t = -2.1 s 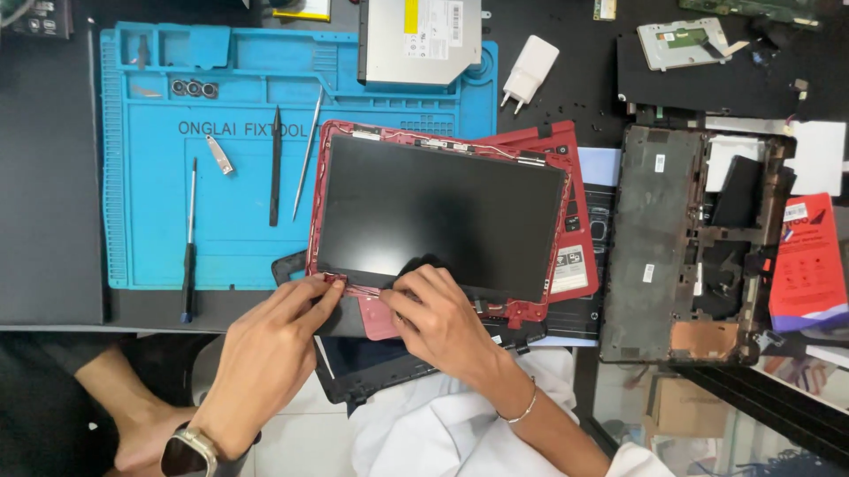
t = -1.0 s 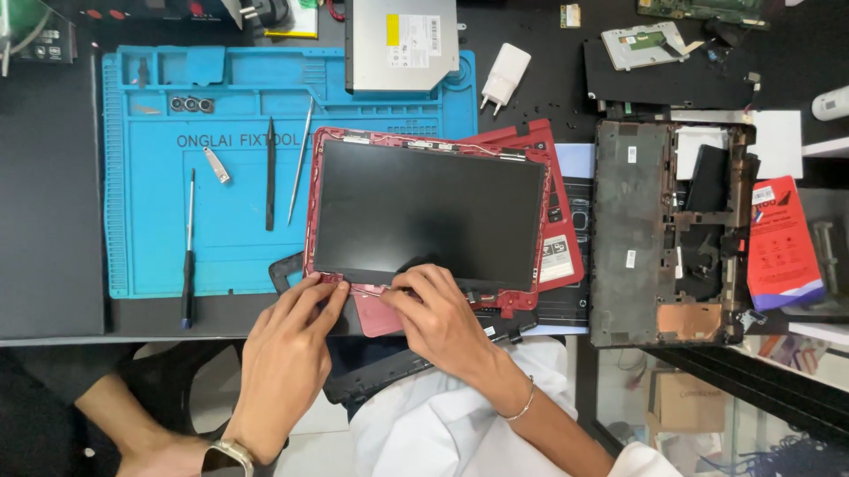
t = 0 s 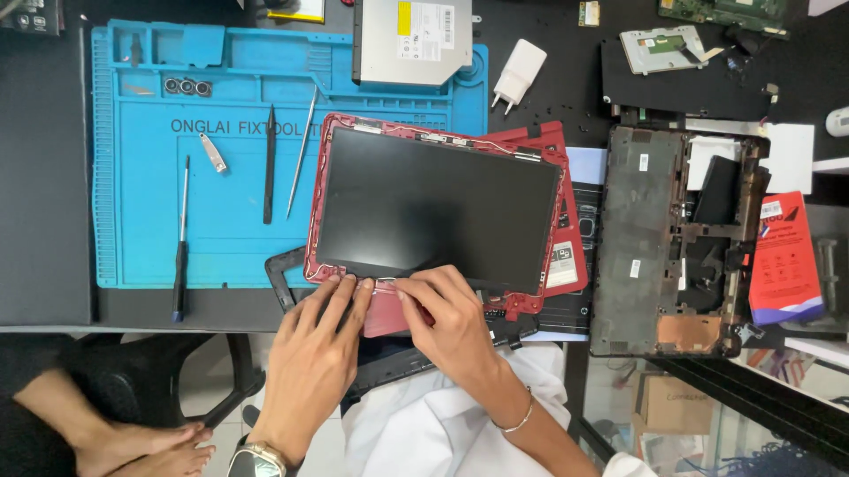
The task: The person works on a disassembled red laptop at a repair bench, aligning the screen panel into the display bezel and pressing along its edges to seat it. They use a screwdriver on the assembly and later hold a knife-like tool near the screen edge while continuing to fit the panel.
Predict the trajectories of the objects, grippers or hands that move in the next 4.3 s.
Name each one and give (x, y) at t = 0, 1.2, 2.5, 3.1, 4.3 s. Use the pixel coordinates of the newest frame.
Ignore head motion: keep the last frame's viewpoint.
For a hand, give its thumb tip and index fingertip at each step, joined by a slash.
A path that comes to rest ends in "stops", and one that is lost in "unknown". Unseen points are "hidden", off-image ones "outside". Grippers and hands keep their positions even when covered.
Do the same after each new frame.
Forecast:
thin white antenna wire: (385, 285) (404, 283) (403, 294) (398, 288) (401, 286)
left hand: (352, 329)/(366, 278) (367, 315)/(384, 266) (361, 328)/(395, 266) (377, 329)/(382, 274) (376, 327)/(379, 279)
right hand: (403, 290)/(401, 281) (419, 314)/(417, 301) (413, 319)/(408, 306) (401, 298)/(410, 292) (410, 309)/(415, 299)

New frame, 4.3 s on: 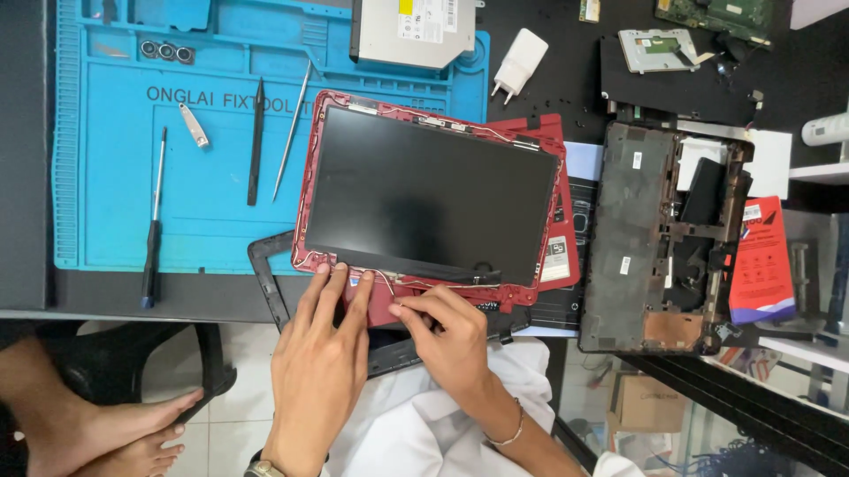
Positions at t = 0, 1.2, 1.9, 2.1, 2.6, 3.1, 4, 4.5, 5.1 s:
thin white antenna wire: (387, 284) (393, 283) (383, 274) (377, 276) (379, 276) (382, 275) (395, 295) (370, 309) (370, 309)
left hand: (360, 325)/(366, 275) (364, 313)/(371, 266) (366, 316)/(374, 271) (358, 311)/(358, 271) (360, 317)/(364, 267) (361, 320)/(367, 269) (341, 309)/(348, 272) (316, 310)/(319, 273) (337, 321)/(325, 309)
right hand: (396, 307)/(402, 297) (403, 302)/(409, 296) (394, 301)/(390, 273) (395, 301)/(388, 271) (396, 304)/(389, 276) (398, 308)/(389, 281) (409, 327)/(416, 304) (465, 319)/(472, 299) (524, 295)/(531, 278)

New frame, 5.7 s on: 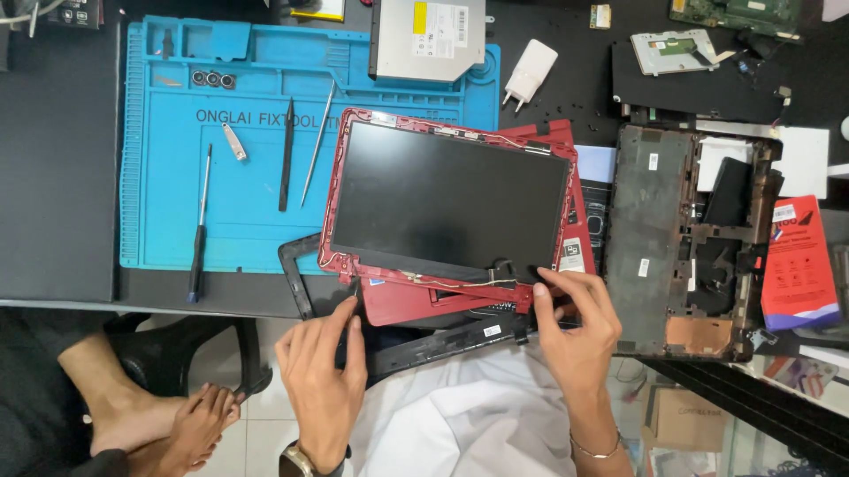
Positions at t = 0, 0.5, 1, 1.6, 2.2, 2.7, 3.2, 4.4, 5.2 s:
thin white antenna wire: (358, 290) (345, 284) (342, 284) (333, 284) (332, 290) (331, 291) (348, 282) (330, 299) (333, 302)
left hand: (355, 323)/(350, 302) (327, 314)/(329, 289) (322, 296)/(320, 285) (323, 295)/(318, 287) (342, 286)/(336, 288) (342, 284)/(337, 291) (357, 289)/(356, 295) (341, 288)/(334, 292) (346, 291)/(337, 295)
right hand: (541, 285)/(546, 267) (533, 283)/(538, 266) (372, 284)/(368, 269) (376, 286)/(355, 269) stops

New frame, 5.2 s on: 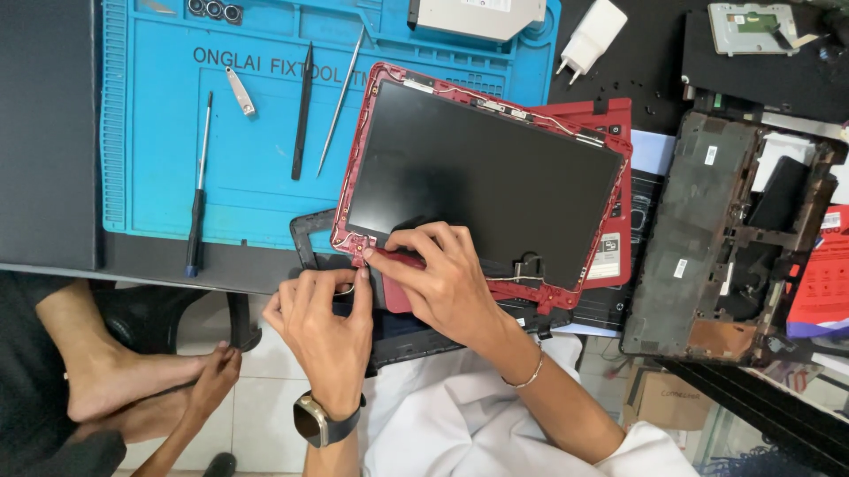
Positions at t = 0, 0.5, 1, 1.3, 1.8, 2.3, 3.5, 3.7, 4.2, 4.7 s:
thin white antenna wire: (350, 288) (357, 269) (352, 260) (351, 260) (352, 262) (359, 274) (363, 254) stops
left hand: (363, 275)/(354, 279) (359, 272)/(346, 267) (343, 260)/(334, 257) (344, 262)/(333, 256) (343, 260)/(334, 257) (342, 268)/(335, 257) (361, 262)/(358, 250) (358, 263)/(357, 253) (354, 264)/(354, 249) (340, 283)/(355, 251)

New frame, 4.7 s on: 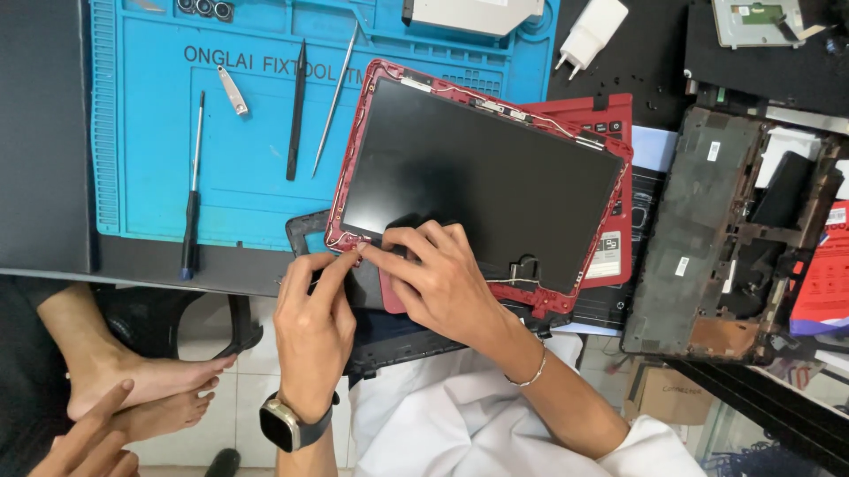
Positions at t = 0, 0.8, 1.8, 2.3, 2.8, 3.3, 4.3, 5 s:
thin white antenna wire: (358, 257) (356, 267) (362, 266) (366, 267) (366, 262) (367, 263) (360, 284) (360, 284)
left hand: (337, 283)/(352, 250) (346, 282)/(350, 270) (362, 293)/(360, 274) (366, 294)/(364, 269) (365, 297)/(368, 271) (367, 297)/(371, 275) (503, 305)/(503, 269) (519, 324)/(544, 299)
right hand: (397, 274)/(366, 249) (399, 274)/(366, 251) (399, 269)/(370, 250) (407, 275)/(370, 254) (483, 313)/(472, 294) (537, 308)/(547, 287) (560, 319)/(572, 305) (557, 317)/(571, 305)

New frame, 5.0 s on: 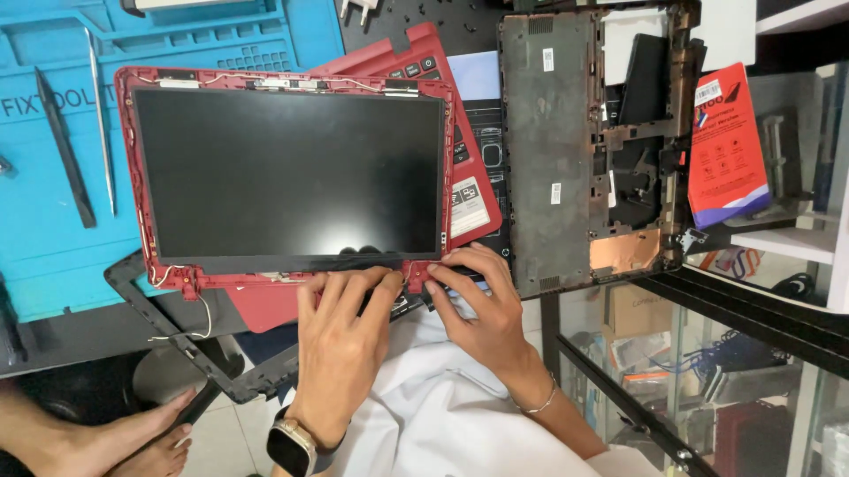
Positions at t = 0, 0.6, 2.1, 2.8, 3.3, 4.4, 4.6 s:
red laptop lid with screen panel: (289, 176) (291, 176) (282, 179) (274, 175) stops
left hand: (384, 307)/(395, 273) (389, 291)/(386, 269) (381, 300)/(380, 274) (381, 299)/(370, 275) (379, 308)/(384, 283) stops
right hand: (431, 283)/(435, 267) (431, 280)/(437, 264) (425, 277)/(429, 264) (414, 277)/(419, 265) (411, 278)/(416, 267) (405, 276)/(410, 265) (404, 276)/(411, 266)

